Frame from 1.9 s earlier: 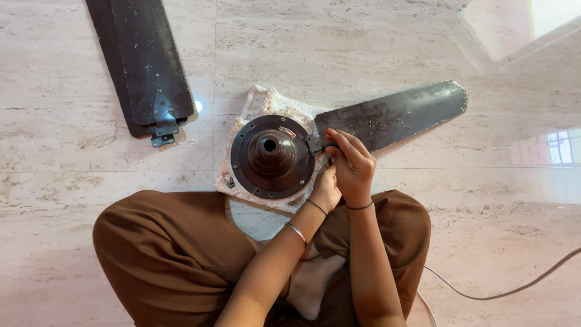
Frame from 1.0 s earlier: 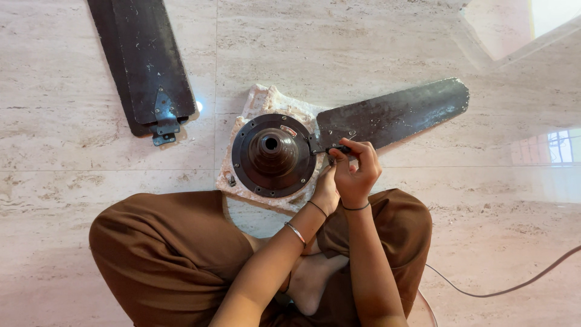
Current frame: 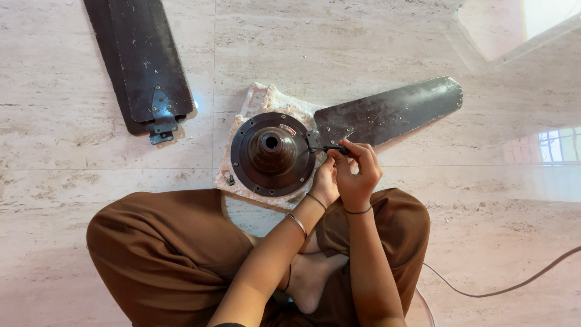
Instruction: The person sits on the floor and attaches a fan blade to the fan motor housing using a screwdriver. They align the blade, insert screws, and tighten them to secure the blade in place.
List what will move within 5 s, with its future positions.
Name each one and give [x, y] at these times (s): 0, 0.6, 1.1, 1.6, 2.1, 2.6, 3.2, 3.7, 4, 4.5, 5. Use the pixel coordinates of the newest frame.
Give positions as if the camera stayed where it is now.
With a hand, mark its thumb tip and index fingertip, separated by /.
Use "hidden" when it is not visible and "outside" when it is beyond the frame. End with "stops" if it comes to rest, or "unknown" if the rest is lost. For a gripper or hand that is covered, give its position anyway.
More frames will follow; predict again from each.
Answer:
dark metal fan blade: [389, 114] [389, 114] [389, 114] [388, 113] [389, 113] [387, 113] [400, 132] [392, 119] [390, 117] [390, 118] [396, 116]
right hand: [338, 150]/[345, 142] [343, 148]/[353, 138] [342, 148]/[352, 139] [339, 150]/[350, 143] [337, 146]/[339, 127] [321, 149]/[330, 134] [326, 148]/[334, 134] [339, 145]/[345, 131] [336, 147]/[342, 133] [332, 149]/[339, 136] [329, 146]/[337, 133]

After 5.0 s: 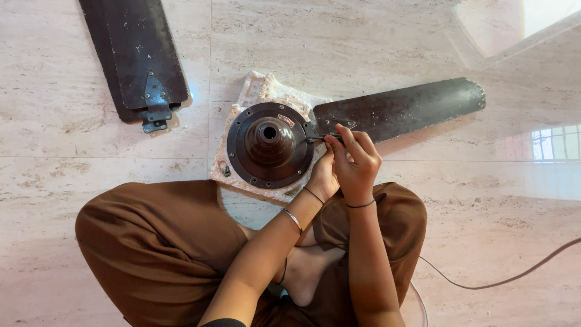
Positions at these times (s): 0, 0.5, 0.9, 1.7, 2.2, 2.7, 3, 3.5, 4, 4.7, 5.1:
dark metal fan blade: [398, 111] [394, 110] [395, 109] [394, 109] [400, 110] [412, 109] [422, 109] [411, 122] [417, 134] [412, 132] [406, 137]
black-handled screwdriver: [328, 138] [336, 139] [344, 137] [360, 162] [361, 161] [361, 160] [361, 157] [350, 160] stops
round dark fan motor housing: [270, 145] [270, 145] [270, 145] [270, 145] [270, 145] [275, 141] [268, 131] [280, 123] [287, 115] [285, 108] [285, 109]
stained white foam block: [269, 141] [269, 141] [269, 141] [269, 141] [269, 141] [272, 139] [266, 131] [278, 124] [285, 117] [283, 111] [282, 111]
left hand: [328, 143]/[345, 140] [338, 144]/[351, 141] [335, 144]/[343, 145] [330, 139]/[341, 141] [298, 177]/[312, 185] [290, 181]/[261, 176] [266, 177]/[244, 173] [256, 162]/[250, 158] [267, 153]/[255, 155] [272, 147]/[256, 147] [271, 149]/[259, 148]
right hand: [331, 138]/[340, 126] [353, 133]/[360, 119] [360, 132]/[368, 119] [367, 127]/[365, 135] [376, 122]/[376, 132] [376, 124]/[377, 132] [374, 124]/[375, 132] [366, 125]/[365, 132] [368, 126]/[367, 134] [369, 119]/[367, 129] [361, 126]/[362, 132]

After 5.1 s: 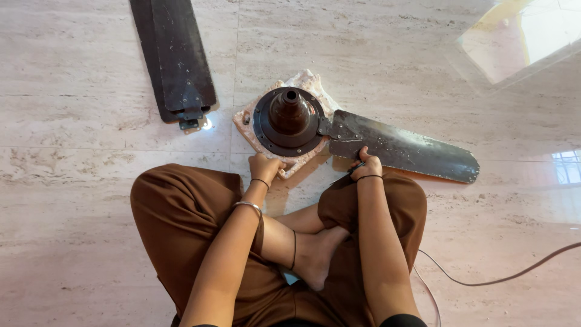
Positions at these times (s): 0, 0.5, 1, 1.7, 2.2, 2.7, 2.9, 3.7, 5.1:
dark metal fan blade: [404, 149] [405, 152] [407, 154] [400, 152] [399, 156] [405, 163] [406, 162] [406, 161] [404, 166]
black-handled screwdriver: [354, 169] [352, 173] [351, 176] [354, 131] [348, 129] [350, 135] [352, 139] [349, 135] [338, 140]
left hand: [284, 164]/[274, 164] [283, 164]/[268, 159] [281, 163]/[268, 160] [329, 167]/[325, 156] [330, 165]/[330, 158] [335, 162]/[343, 162] [336, 163]/[343, 162] [335, 160]/[341, 164] [342, 170]/[346, 171]
right hand: [362, 142]/[363, 146] [363, 146]/[362, 151] [358, 157]/[360, 158] [355, 129]/[369, 121] [345, 128]/[361, 111] [353, 134]/[363, 114] [354, 132]/[370, 111] [352, 133]/[370, 113] [351, 139]/[351, 125]

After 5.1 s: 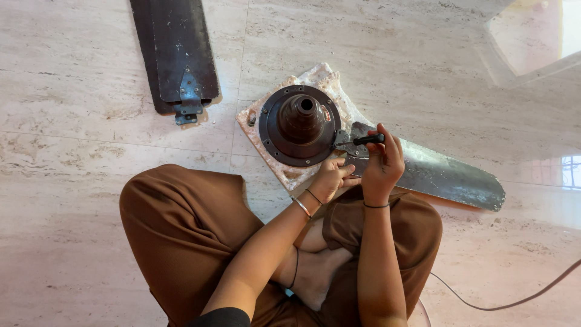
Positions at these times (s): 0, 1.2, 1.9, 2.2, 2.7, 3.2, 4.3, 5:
dark metal fan blade: [424, 170] [442, 175] [442, 176] [437, 176] [436, 175] [429, 175] [426, 178] [446, 175]
black-handled screwdriver: [360, 141] [356, 143] [355, 143] [357, 143] [358, 147] [356, 156] [354, 151] [348, 156]
left hand: [353, 165]/[357, 166] [351, 163]/[357, 166] [353, 164]/[355, 168] [351, 165]/[356, 165] [351, 165]/[352, 163] [352, 170]/[355, 169] [352, 172]/[352, 172] [351, 172]/[352, 178]
right hand: [375, 141]/[379, 126] [369, 145]/[373, 128] [370, 146]/[372, 128] [369, 145]/[373, 128] [369, 144]/[373, 130] [343, 149]/[343, 144] [339, 149]/[343, 143] [340, 162]/[342, 156]

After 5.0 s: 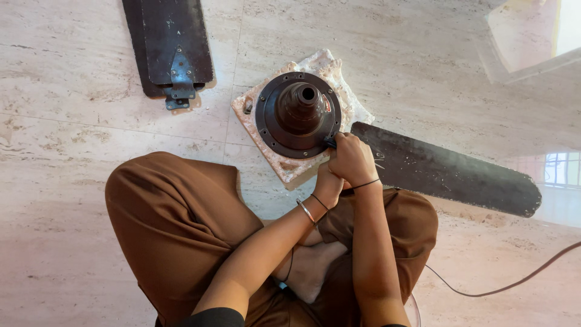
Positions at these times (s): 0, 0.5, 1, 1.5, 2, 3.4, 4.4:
dark metal fan blade: [441, 171] [428, 168] [430, 171] [439, 170] [438, 173] stops
black-handled screwdriver: [345, 147] [350, 144] [346, 141] [371, 146] [361, 148] [353, 143] [352, 141]
left hand: [346, 163]/[347, 170] [353, 168]/[353, 166] [352, 172]/[355, 166] [351, 160]/[356, 159] [351, 159]/[357, 158] [349, 161]/[350, 164] [345, 161]/[348, 163]
right hand: [336, 153]/[339, 147] [334, 147]/[341, 137] [335, 142]/[342, 136] [360, 141]/[365, 133] [351, 144]/[353, 135] [341, 139]/[343, 134] [336, 134]/[347, 139]

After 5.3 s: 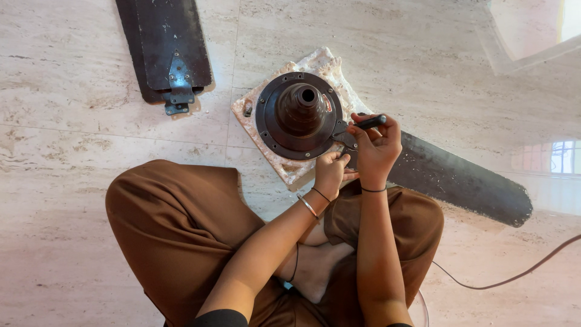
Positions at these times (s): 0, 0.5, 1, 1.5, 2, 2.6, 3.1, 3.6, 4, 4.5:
black-handled screwdriver: [360, 126] [357, 127] [349, 130] [347, 129] [353, 130] stops
right hand: [356, 125]/[371, 117] [355, 126]/[364, 119] [354, 133]/[351, 107] [346, 134]/[345, 115] [359, 127]/[362, 112] [348, 128]/[357, 115] [356, 126]/[364, 107] [353, 132]/[362, 110] [352, 134]/[357, 114] [357, 130]/[361, 105]

